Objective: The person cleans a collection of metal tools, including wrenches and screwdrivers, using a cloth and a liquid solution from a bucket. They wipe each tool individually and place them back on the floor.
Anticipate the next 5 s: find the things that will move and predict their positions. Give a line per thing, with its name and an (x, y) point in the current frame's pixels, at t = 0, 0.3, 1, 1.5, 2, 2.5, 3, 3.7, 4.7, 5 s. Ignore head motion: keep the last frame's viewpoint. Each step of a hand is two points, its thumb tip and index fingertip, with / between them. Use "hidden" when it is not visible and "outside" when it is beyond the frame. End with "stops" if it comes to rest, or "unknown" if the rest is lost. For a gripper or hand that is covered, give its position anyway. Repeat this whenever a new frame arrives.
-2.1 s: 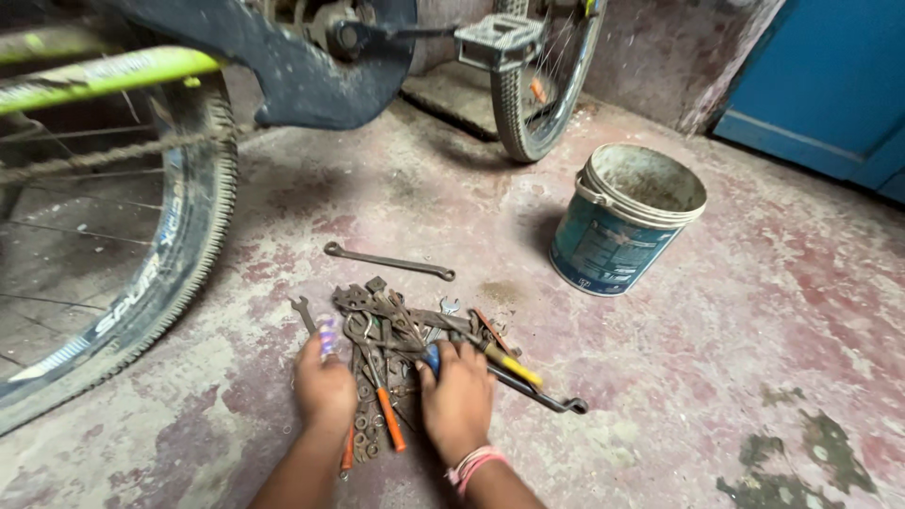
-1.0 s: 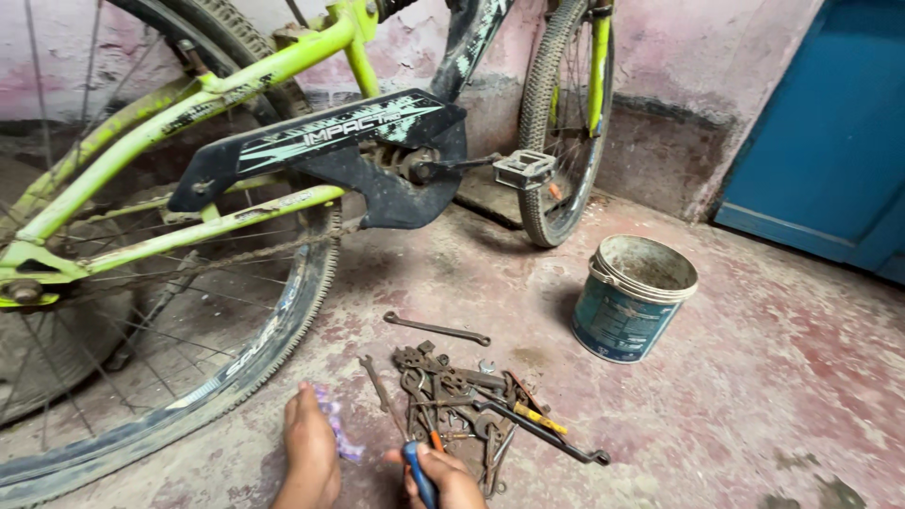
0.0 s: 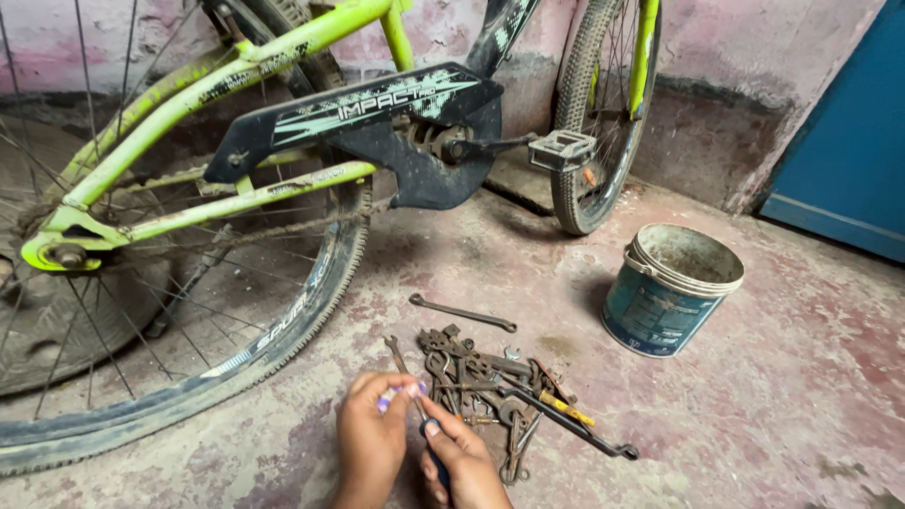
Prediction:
blue-handled screwdriver: (428, 427) (433, 423) (428, 432) (431, 425) (429, 413) (428, 417) (441, 407) (418, 412) (439, 402) (441, 397)
purple patterned cloth: (399, 397) (387, 370) (393, 392) (393, 378) (387, 375) (386, 374) (416, 386) (400, 395) (389, 403) (427, 442)
left hand: (408, 387)/(407, 379) (399, 362)/(396, 359) (406, 370)/(405, 365) (402, 359)/(399, 353) (394, 354)/(390, 348) (391, 351)/(387, 346) (413, 373)/(426, 370) (395, 373)/(412, 367) (371, 396)/(391, 382) (423, 410)/(439, 399)
right hand: (429, 428)/(419, 399) (424, 437)/(420, 400) (428, 413)/(414, 394) (429, 409)/(423, 395) (422, 414)/(419, 403) (434, 407)/(421, 404) (440, 416)/(446, 396) (427, 413)/(424, 423) (442, 405)/(432, 413) (450, 401)/(438, 397)

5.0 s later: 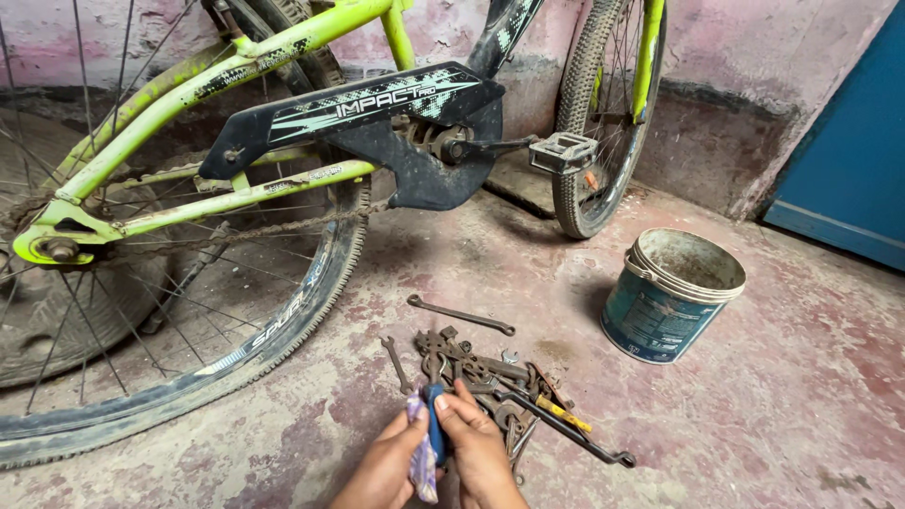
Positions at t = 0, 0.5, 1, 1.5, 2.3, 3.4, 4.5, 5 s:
blue-handled screwdriver: (436, 400) (437, 425) (408, 405) (394, 384) (384, 386) (396, 373) (405, 402) (424, 384)
purple patterned cloth: (421, 445) (421, 420) (420, 428) (396, 427) (406, 423) (408, 411) (342, 414) (404, 437)
left hand: (418, 413)/(434, 402) (410, 429)/(420, 403) (401, 408)/(424, 406) (389, 398)/(418, 398) (403, 393)/(419, 400) (407, 403)/(412, 400) (328, 392)/(328, 368) (430, 433)/(422, 426)
right hand: (445, 404)/(433, 400) (469, 429)/(459, 410) (432, 443)/(435, 442) (416, 441)/(416, 450) (416, 439)/(421, 417) (424, 428)/(430, 424) (424, 438)/(417, 438) (439, 420)/(433, 425)

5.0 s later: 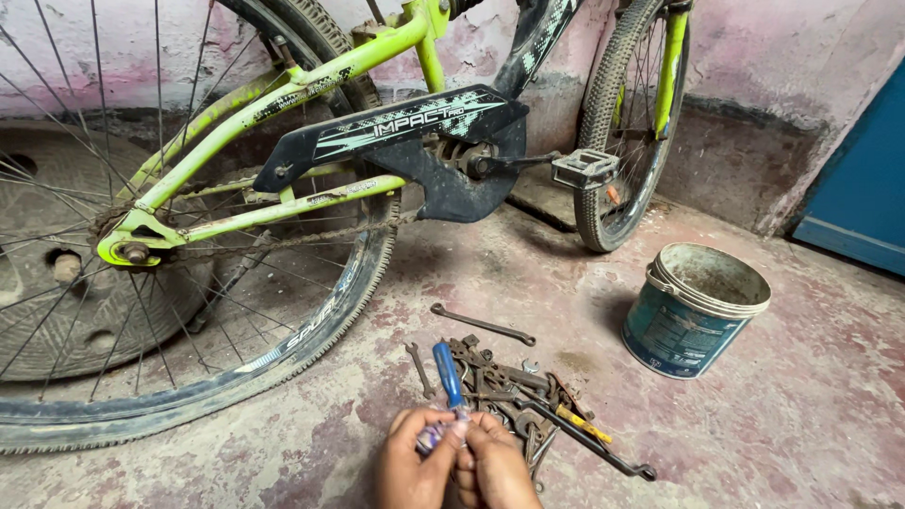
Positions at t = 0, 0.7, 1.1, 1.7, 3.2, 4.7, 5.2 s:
blue-handled screwdriver: (452, 387) (447, 402) (446, 402) (446, 397) (443, 395) (435, 411) (414, 341)
purple patterned cloth: (434, 436) (425, 398) (424, 388) (420, 376) (430, 385) (416, 413) (398, 345)
left hand: (459, 433)/(451, 426) (429, 395)/(435, 384) (431, 386)/(430, 374) (426, 368)/(420, 361) (432, 396)/(434, 379) (431, 404)/(424, 400) (409, 342)/(401, 337)
right hand: (467, 423)/(461, 426) (464, 424)/(455, 437) (464, 422)/(455, 437) (456, 416)/(452, 434) (452, 415)/(445, 434) (443, 433)/(440, 444) (421, 363)/(411, 363)

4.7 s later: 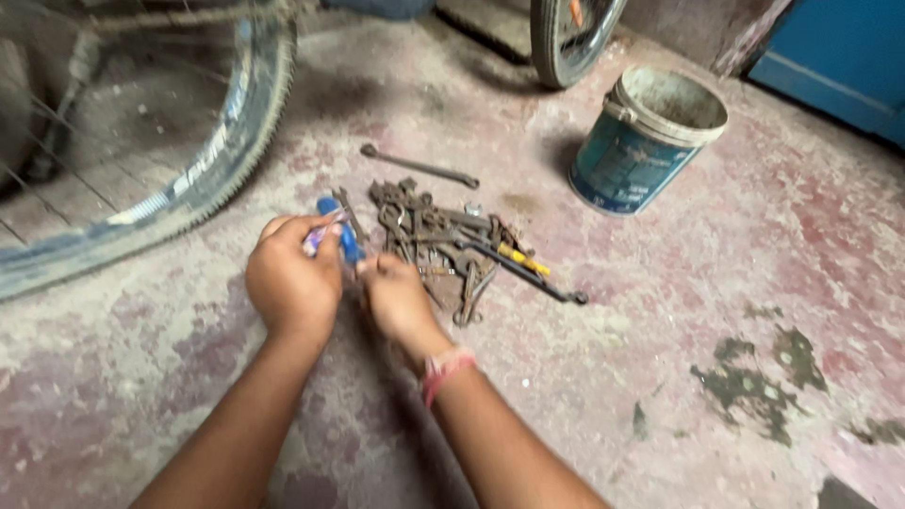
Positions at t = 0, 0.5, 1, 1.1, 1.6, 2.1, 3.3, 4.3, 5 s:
blue-handled screwdriver: (348, 243) (313, 162) (323, 188) (329, 192) (327, 181) (320, 191) (341, 215) (398, 215) (449, 185)
purple patterned cloth: (318, 239) (286, 159) (289, 169) (293, 178) (286, 161) (263, 152) (317, 198) (387, 160) (438, 145)
left hand: (336, 228)/(327, 223) (301, 155)/(288, 147) (301, 165)/(290, 162) (306, 169)/(295, 167) (300, 152)/(291, 150) (277, 144)/(273, 139) (317, 194)/(317, 189) (382, 162)/(379, 162) (441, 139)/(438, 138)
right hand: (360, 265)/(357, 276) (325, 188)/(314, 190) (334, 217)/(327, 215) (338, 221)/(330, 220) (342, 217)/(331, 216) (339, 229)/(325, 231) (352, 243)/(340, 229) (402, 239)/(392, 236) (451, 203)/(451, 214)

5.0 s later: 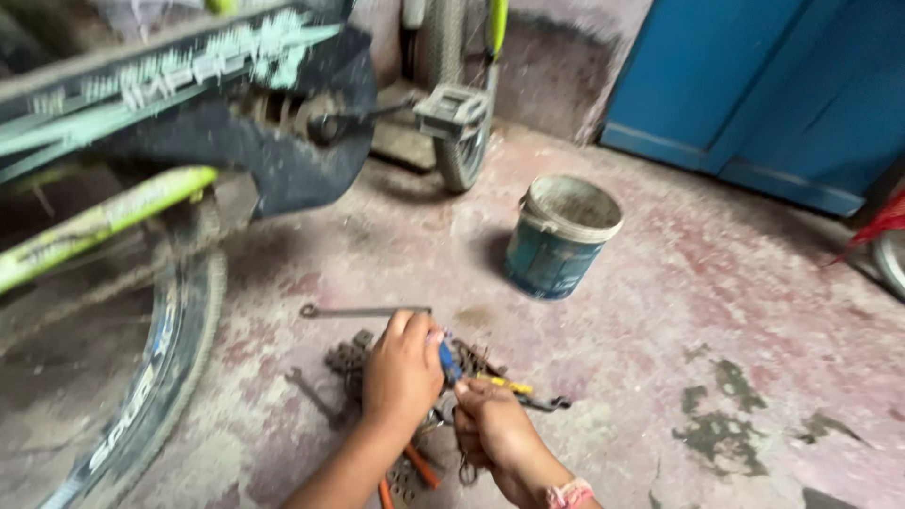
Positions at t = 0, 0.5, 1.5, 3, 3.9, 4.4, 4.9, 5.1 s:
blue-handled screwdriver: (451, 368) (437, 318) (424, 305) (414, 406) (416, 451) (409, 464) (397, 471) (393, 468)
purple patterned cloth: (436, 338) (448, 281) (395, 302) (379, 387) (375, 427) (359, 429) (352, 447) (359, 448)
left hand: (438, 332)/(433, 330) (431, 320)/(454, 274) (398, 317)/(409, 279) (388, 388)/(381, 373) (390, 414)/(379, 419) (374, 416)/(364, 425) (363, 437)/(354, 443) (364, 444)/(354, 449)
right hand: (459, 385)/(465, 399) (454, 349)/(452, 342) (439, 336)/(420, 324) (431, 447)/(426, 413) (435, 491)/(433, 449) (432, 502)/(424, 460) (418, 506)/(412, 469) (415, 505)/(405, 474)

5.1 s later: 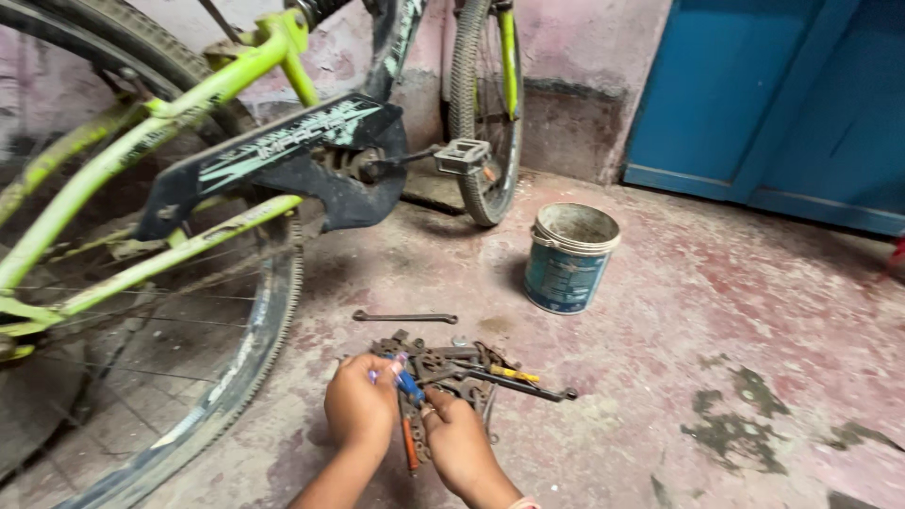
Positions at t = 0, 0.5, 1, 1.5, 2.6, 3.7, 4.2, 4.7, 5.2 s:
blue-handled screwdriver: (410, 387) (417, 363) (432, 383) (433, 393) (421, 415) (427, 421) (420, 408) (433, 397) (411, 403)
purple patterned cloth: (387, 369) (355, 372) (404, 372) (415, 380) (396, 398) (397, 395) (401, 397) (396, 390) (380, 401)
left hand: (390, 366)/(384, 370) (363, 356)/(362, 351) (421, 367)/(415, 364) (424, 376)/(422, 374) (406, 396)/(402, 396) (413, 395)/(409, 395) (401, 380)/(407, 374) (393, 370)/(408, 371) (382, 380)/(396, 374)
right hand: (423, 410)/(419, 396) (436, 386)/(426, 388) (445, 402)/(433, 391) (441, 408)/(430, 401) (431, 427)/(432, 413) (440, 437)/(439, 423) (436, 430)/(425, 424) (455, 409)/(447, 407) (438, 412)/(433, 396)

